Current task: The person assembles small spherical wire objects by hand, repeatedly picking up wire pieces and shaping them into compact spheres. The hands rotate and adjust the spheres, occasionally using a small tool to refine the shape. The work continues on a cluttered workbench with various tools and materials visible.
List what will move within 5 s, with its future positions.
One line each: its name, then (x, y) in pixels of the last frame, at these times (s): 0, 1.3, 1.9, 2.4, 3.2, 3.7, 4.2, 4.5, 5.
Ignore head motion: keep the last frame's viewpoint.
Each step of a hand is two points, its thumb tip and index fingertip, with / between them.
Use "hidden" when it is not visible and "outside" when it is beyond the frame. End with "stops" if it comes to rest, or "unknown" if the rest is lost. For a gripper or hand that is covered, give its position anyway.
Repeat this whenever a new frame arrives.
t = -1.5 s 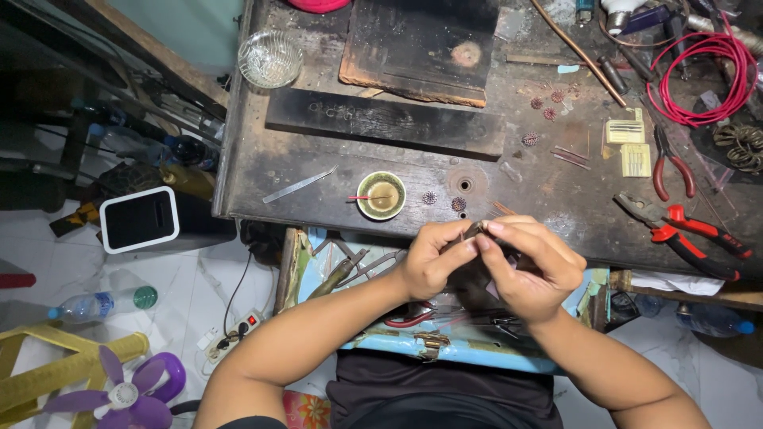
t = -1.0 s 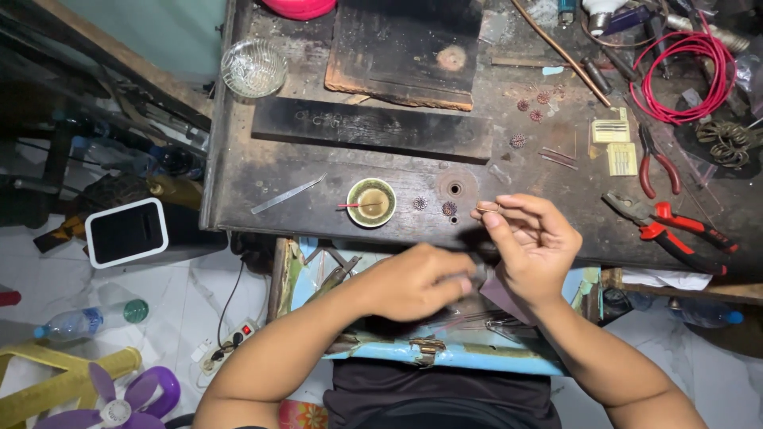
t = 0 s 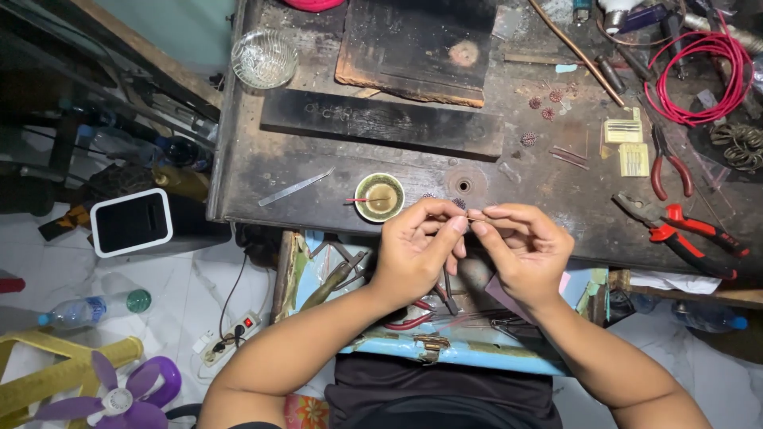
dark filigree wire dome: (459, 203) (459, 203) (480, 187) (481, 188) (474, 196) (474, 199) (476, 208) (475, 211) (477, 218)
small copper wire setting: (466, 216) hidden (467, 182) (469, 190) (464, 186) (465, 188) hidden hidden hidden
left hand: (461, 221)/(465, 214) (422, 180)/(425, 185) (462, 179)/(465, 183) (462, 191)/(467, 196) (460, 193)/(464, 202) (460, 194)/(465, 202) (466, 204)/(471, 206) (468, 207)/(473, 209) (467, 211)/(470, 212)
right hand: (476, 225)/(488, 211) (471, 210)/(476, 191) (478, 202)/(493, 176) (486, 198)/(495, 177) (478, 204)/(485, 186) (476, 206)/(483, 190) (477, 214)/(484, 204) (477, 218)/(486, 210) (479, 222)/(489, 221)

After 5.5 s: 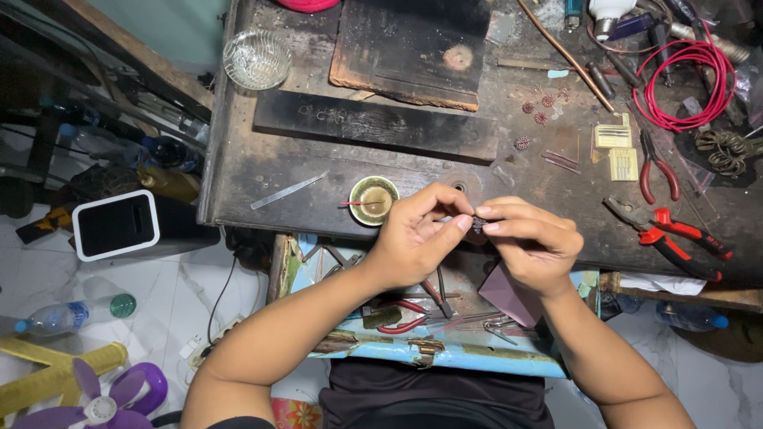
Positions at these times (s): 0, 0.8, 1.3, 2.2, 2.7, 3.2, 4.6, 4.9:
right hand: (480, 226)/(487, 235) (479, 226)/(485, 236) (483, 223)/(491, 229) (486, 218)/(489, 208) (480, 219)/(482, 208) (479, 221)/(482, 212) (480, 225)/(482, 217) (491, 212)/(494, 202)

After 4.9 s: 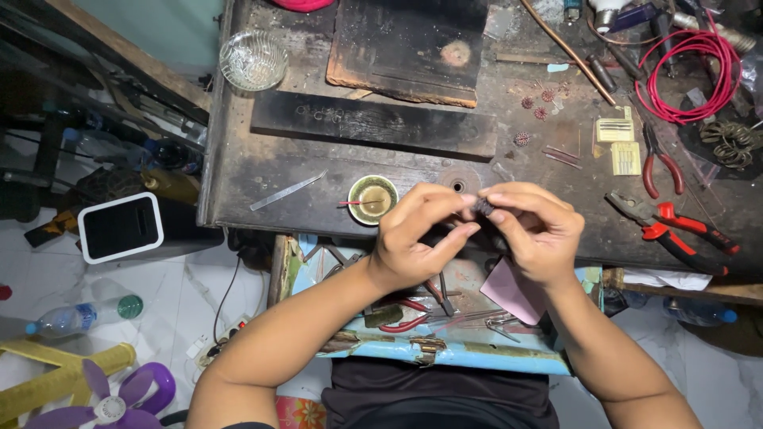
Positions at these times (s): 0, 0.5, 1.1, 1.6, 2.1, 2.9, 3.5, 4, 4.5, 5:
dark filigree wire dome: (483, 207) (471, 212) (469, 213) (467, 218) (468, 218) (468, 213) stops
left hand: (474, 218)/(472, 198) (462, 210)/(464, 202) (459, 212)/(457, 208) (459, 216)/(457, 214) (459, 216)/(457, 213) (460, 214)/(456, 212) (459, 212)/(456, 208) (457, 213)/(459, 203) stops
right hand: (489, 210)/(492, 199) (470, 224)/(488, 193) (466, 220)/(483, 209) (465, 222)/(480, 217) (465, 221)/(480, 216) (466, 218)/(479, 212) (468, 215)/(478, 210) (471, 213)/(479, 208) (470, 213)/(479, 208) (469, 217)/(483, 197)

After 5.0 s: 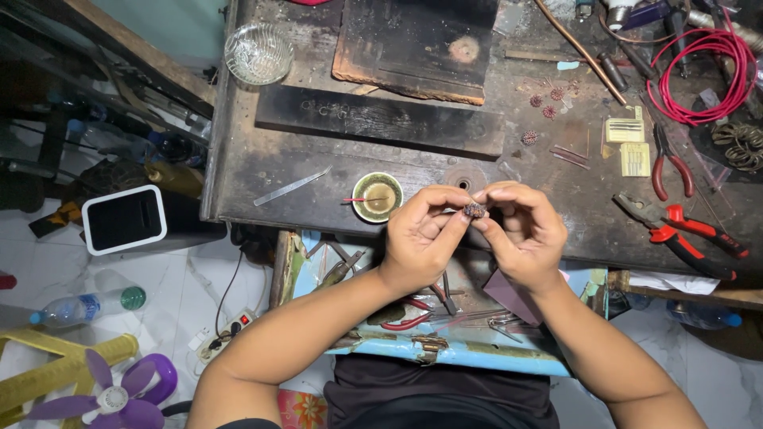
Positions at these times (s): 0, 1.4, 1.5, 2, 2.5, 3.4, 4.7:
small copper wire setting: hidden hidden hidden (492, 213) (482, 197) (484, 212) (482, 263)
reddish-handled needle-nose pliers: (441, 296) (441, 296) (441, 296) (441, 296) (450, 270) (464, 231) hidden
left hand: (465, 212)/(466, 203) (457, 206)/(458, 208) (457, 202)/(458, 204) (486, 251)/(495, 253) (428, 310)/(458, 292) (467, 234)/(478, 225) (461, 253)/(471, 257)
right hand: (476, 217)/(490, 197) (479, 220)/(474, 208) (476, 223)/(470, 201) (499, 198)/(499, 196) (491, 203)/(504, 160) (501, 199)/(494, 202) (487, 263)/(464, 248)

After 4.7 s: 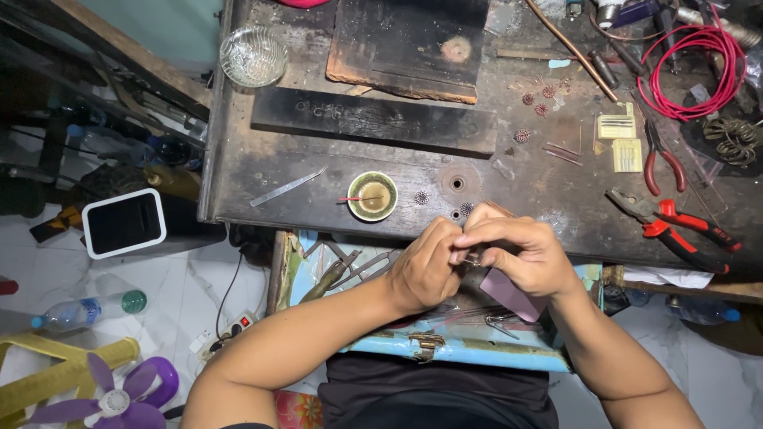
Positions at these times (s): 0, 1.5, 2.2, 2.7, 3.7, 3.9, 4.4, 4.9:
small copper wire setting: (473, 259) (473, 264) (473, 272) (475, 274) (467, 268) (471, 267) (479, 273) (478, 273)
right hand: (478, 259)/(456, 244) (476, 263)/(458, 254) (478, 271)/(459, 265) (477, 273)/(460, 270) (469, 272)/(458, 239) (474, 267)/(460, 246) (478, 270)/(468, 259) (477, 272)/(465, 259)

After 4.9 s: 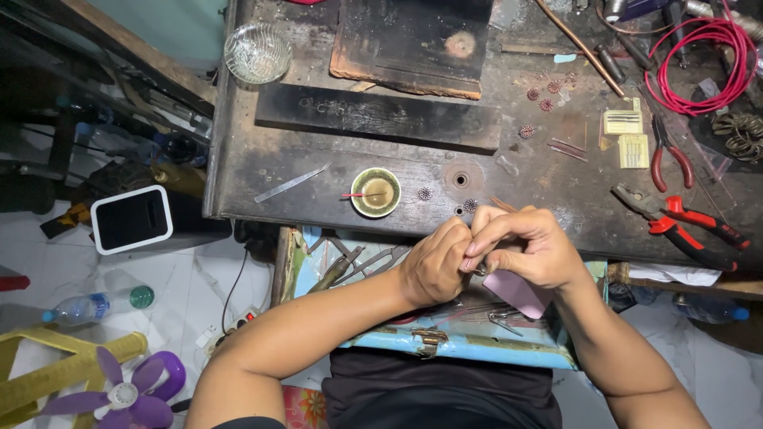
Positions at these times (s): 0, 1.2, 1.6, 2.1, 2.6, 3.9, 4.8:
dark filigree wire dome: (470, 205) hidden hidden (473, 200) (471, 205) (469, 220) (467, 222)
small copper wire setting: (480, 268) (475, 218) (474, 210) (467, 204) (467, 214) hidden hidden
left hand: (467, 251)/(474, 252) (466, 226)/(469, 214) (459, 212)/(464, 207) (454, 204)/(459, 199) (458, 209)/(463, 212) (460, 217)/(464, 219) (459, 216)/(462, 211)
right hand: (479, 267)/(467, 254) (483, 221)/(475, 205) (478, 215)/(480, 176) (479, 202)/(474, 190) (476, 212)/(477, 195) (471, 225)/(474, 212) (469, 235)/(473, 225)

